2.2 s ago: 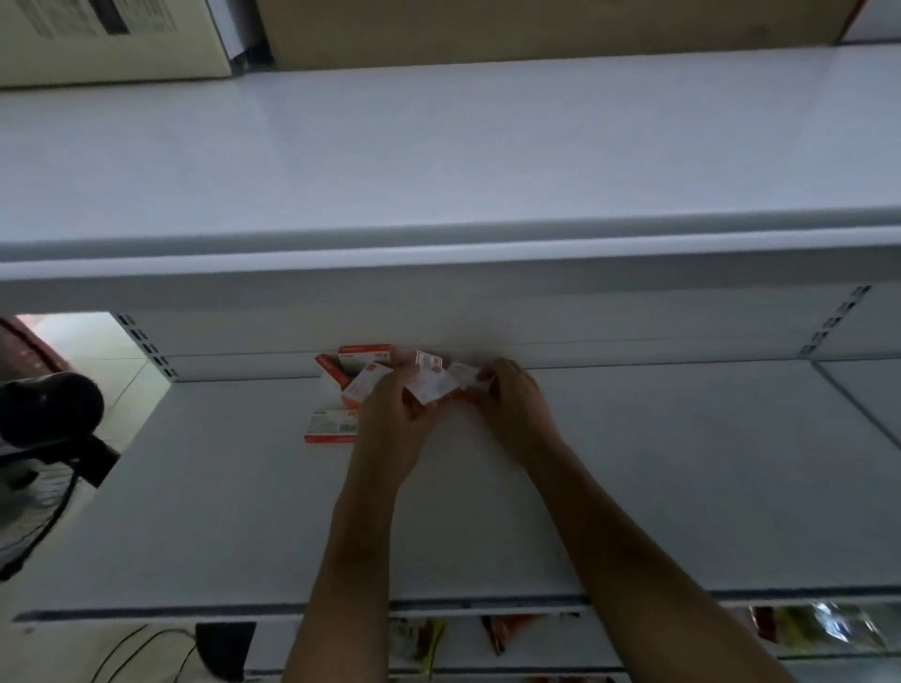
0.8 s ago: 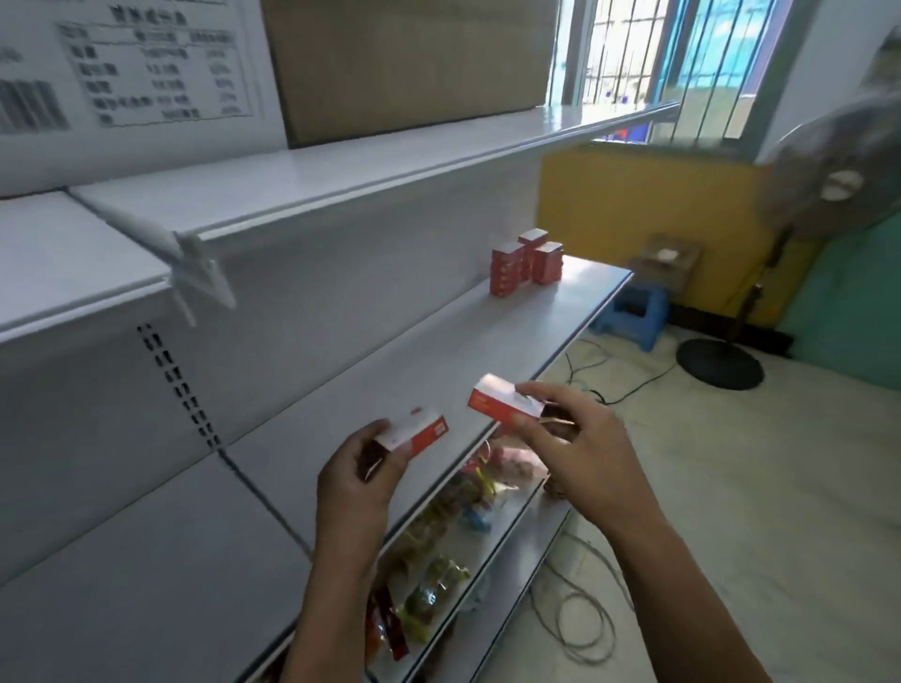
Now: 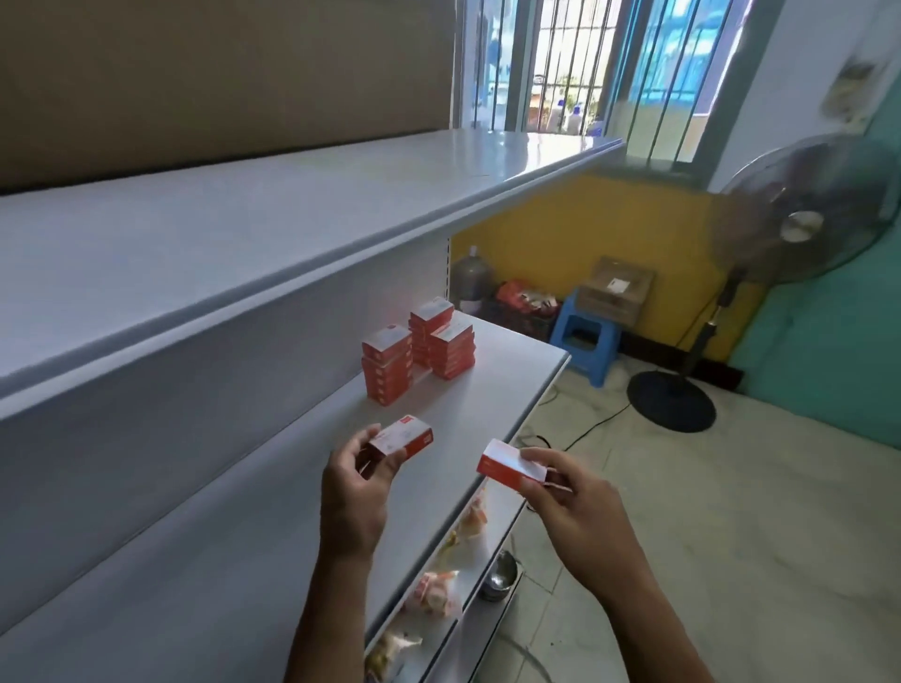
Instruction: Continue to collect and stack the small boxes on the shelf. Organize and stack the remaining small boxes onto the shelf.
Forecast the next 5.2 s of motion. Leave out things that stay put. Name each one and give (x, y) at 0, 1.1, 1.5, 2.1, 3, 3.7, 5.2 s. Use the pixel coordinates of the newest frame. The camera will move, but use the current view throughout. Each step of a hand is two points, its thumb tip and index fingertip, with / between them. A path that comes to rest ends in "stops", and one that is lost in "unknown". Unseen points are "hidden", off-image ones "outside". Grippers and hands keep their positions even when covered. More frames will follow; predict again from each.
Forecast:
small white-topped red box: (401, 438) (424, 406) stops
small white-topped red box: (512, 465) (422, 387) stops
left hand: (400, 448)/(379, 424) (411, 398)/(391, 387) (407, 419)/(359, 417) (363, 465)/(312, 482) unknown
right hand: (519, 480)/(518, 454) (437, 392)/(426, 360) (440, 392)/(421, 354) (421, 415)/(399, 383) unknown

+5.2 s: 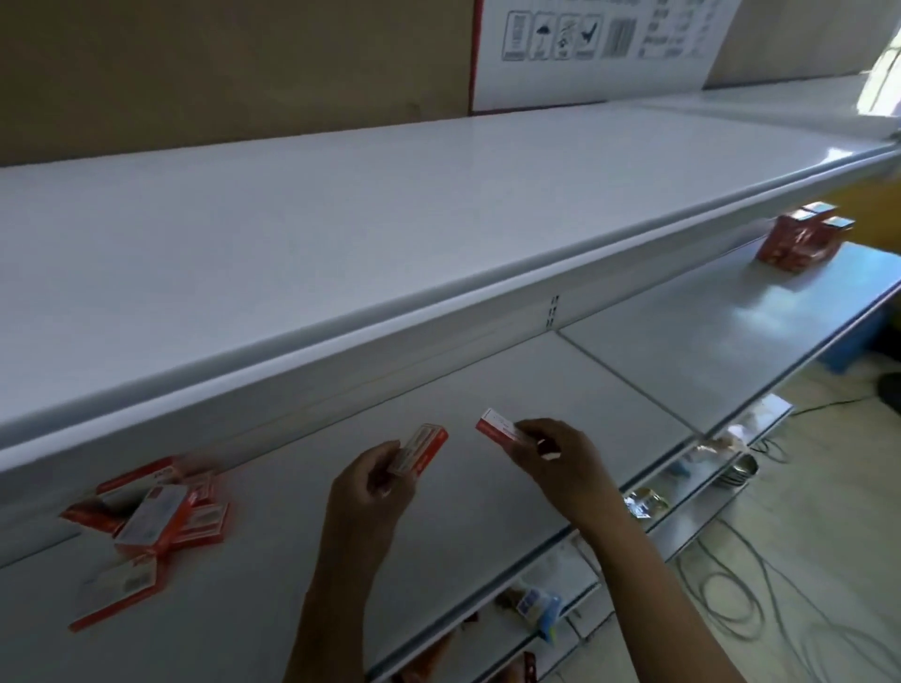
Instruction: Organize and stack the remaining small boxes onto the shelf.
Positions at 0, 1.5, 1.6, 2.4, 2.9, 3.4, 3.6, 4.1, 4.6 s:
small red-bordered staple box: (420, 451) (833, 243) (834, 232) (849, 202) (863, 203) (840, 215) stops
small red-bordered staple box: (505, 431) outside outside (838, 220) (840, 225) (840, 225) (840, 225) (840, 225) hidden
left hand: (411, 475)/(406, 445) (833, 254)/(825, 236) (835, 243)/(826, 226) (855, 213)/(847, 195) (866, 211)/(860, 194) (835, 220)/(831, 203) (849, 218)/(837, 196) (842, 250)/(824, 239) (828, 321)/(772, 322)
right hand: (509, 444)/(511, 429) outside outside (854, 224)/(845, 208) (853, 224)/(849, 205) (864, 259)/(852, 253) (864, 262)/(846, 259) (876, 261)/(867, 253) (829, 299)/(804, 268)

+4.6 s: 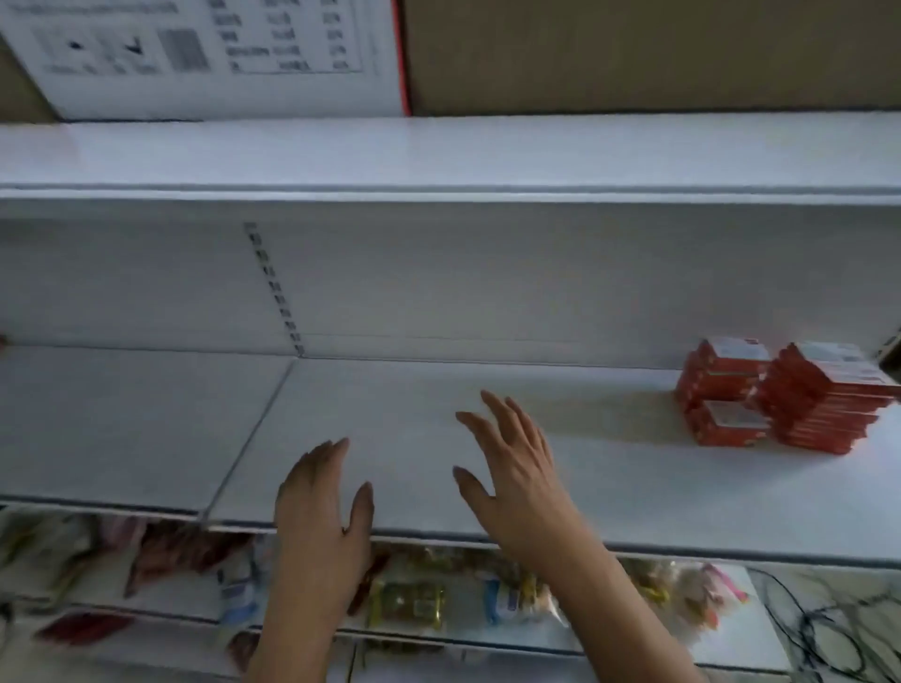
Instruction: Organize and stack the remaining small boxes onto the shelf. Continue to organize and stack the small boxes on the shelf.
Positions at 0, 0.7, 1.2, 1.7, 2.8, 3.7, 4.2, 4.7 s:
small red staple box with barcode: hidden outside outside outside (7, 424) (420, 494) (646, 443) (805, 458)
small red-bordered staple box: hidden outside outside outside (37, 426) (494, 625) (766, 509) (835, 460)
left hand: (367, 479)/(350, 445) outside outside outside outside/(2, 421) (417, 517)/(423, 484) (646, 465)/(647, 432) (805, 479)/(810, 440)
right hand: (454, 462)/(460, 402) outside/(11, 431) outside outside (31, 443)/(45, 423) (495, 657)/(492, 626) (773, 539)/(796, 508) (855, 484)/(861, 440)

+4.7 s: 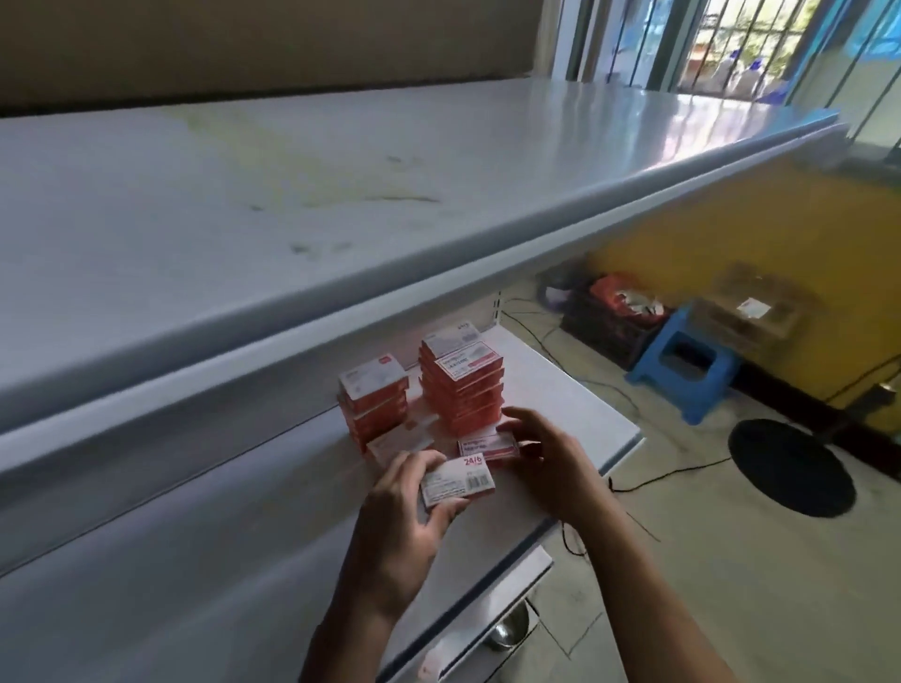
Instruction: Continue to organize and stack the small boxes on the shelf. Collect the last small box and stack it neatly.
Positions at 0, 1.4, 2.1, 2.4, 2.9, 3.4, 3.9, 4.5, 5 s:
small red staple box with barcode: (458, 480) (497, 433) stops
right hand: (510, 456)/(501, 411) (556, 432)/(547, 411) unknown

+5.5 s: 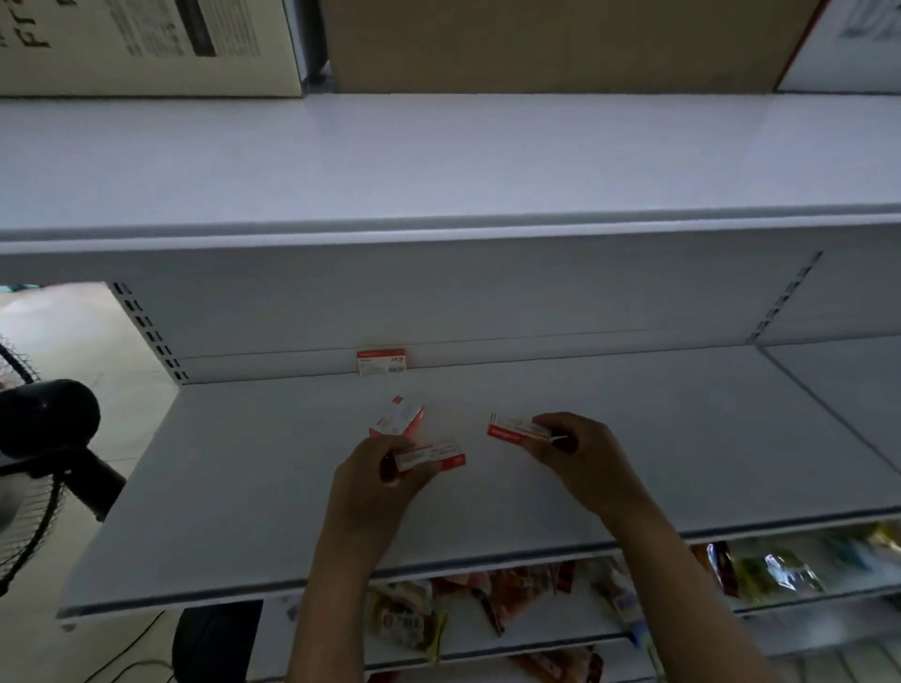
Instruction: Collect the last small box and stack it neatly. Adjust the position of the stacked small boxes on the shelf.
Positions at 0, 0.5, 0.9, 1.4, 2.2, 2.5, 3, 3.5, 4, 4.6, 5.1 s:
small red-bordered staple box: (429, 456) (768, 477) outside outside outside outside outside outside stops
small red-bordered staple box: (520, 431) outside outside outside outside outside outside outside hidden hidden hidden
left hand: (433, 457)/(416, 441) (775, 491)/(760, 471) outside outside outside outside outside outside outside outside (627, 576)/(583, 551)
right hand: (526, 438)/(531, 418) outside outside outside outside outside outside outside outside outside/(886, 425) (612, 466)/(573, 420)

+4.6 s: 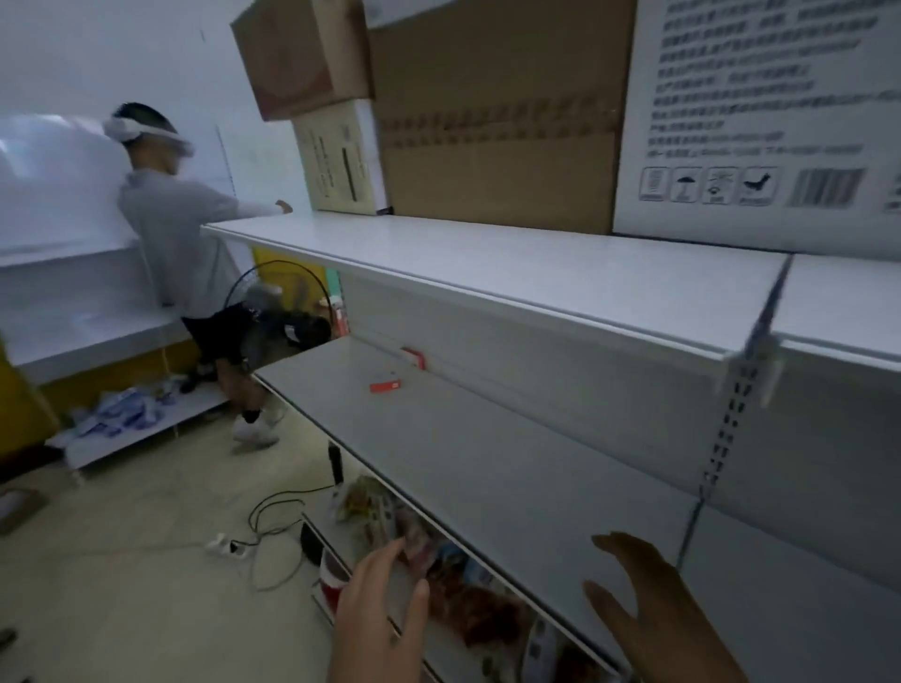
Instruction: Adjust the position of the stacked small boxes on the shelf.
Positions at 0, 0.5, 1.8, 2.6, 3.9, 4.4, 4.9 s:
small red-bordered staple box: (412, 358) (412, 358) (396, 369) (498, 499) outside hidden hidden
small white-topped red box: (384, 382) (384, 382) (415, 400) (567, 631) hidden hidden hidden
left hand: (426, 569)/(413, 530) (329, 432)/(327, 413) (394, 377)/(402, 366) (489, 526)/(498, 493) outside unknown
right hand: (582, 574)/(587, 526) (413, 435)/(425, 408) (407, 399)/(437, 403) (550, 644)/(603, 646) unknown

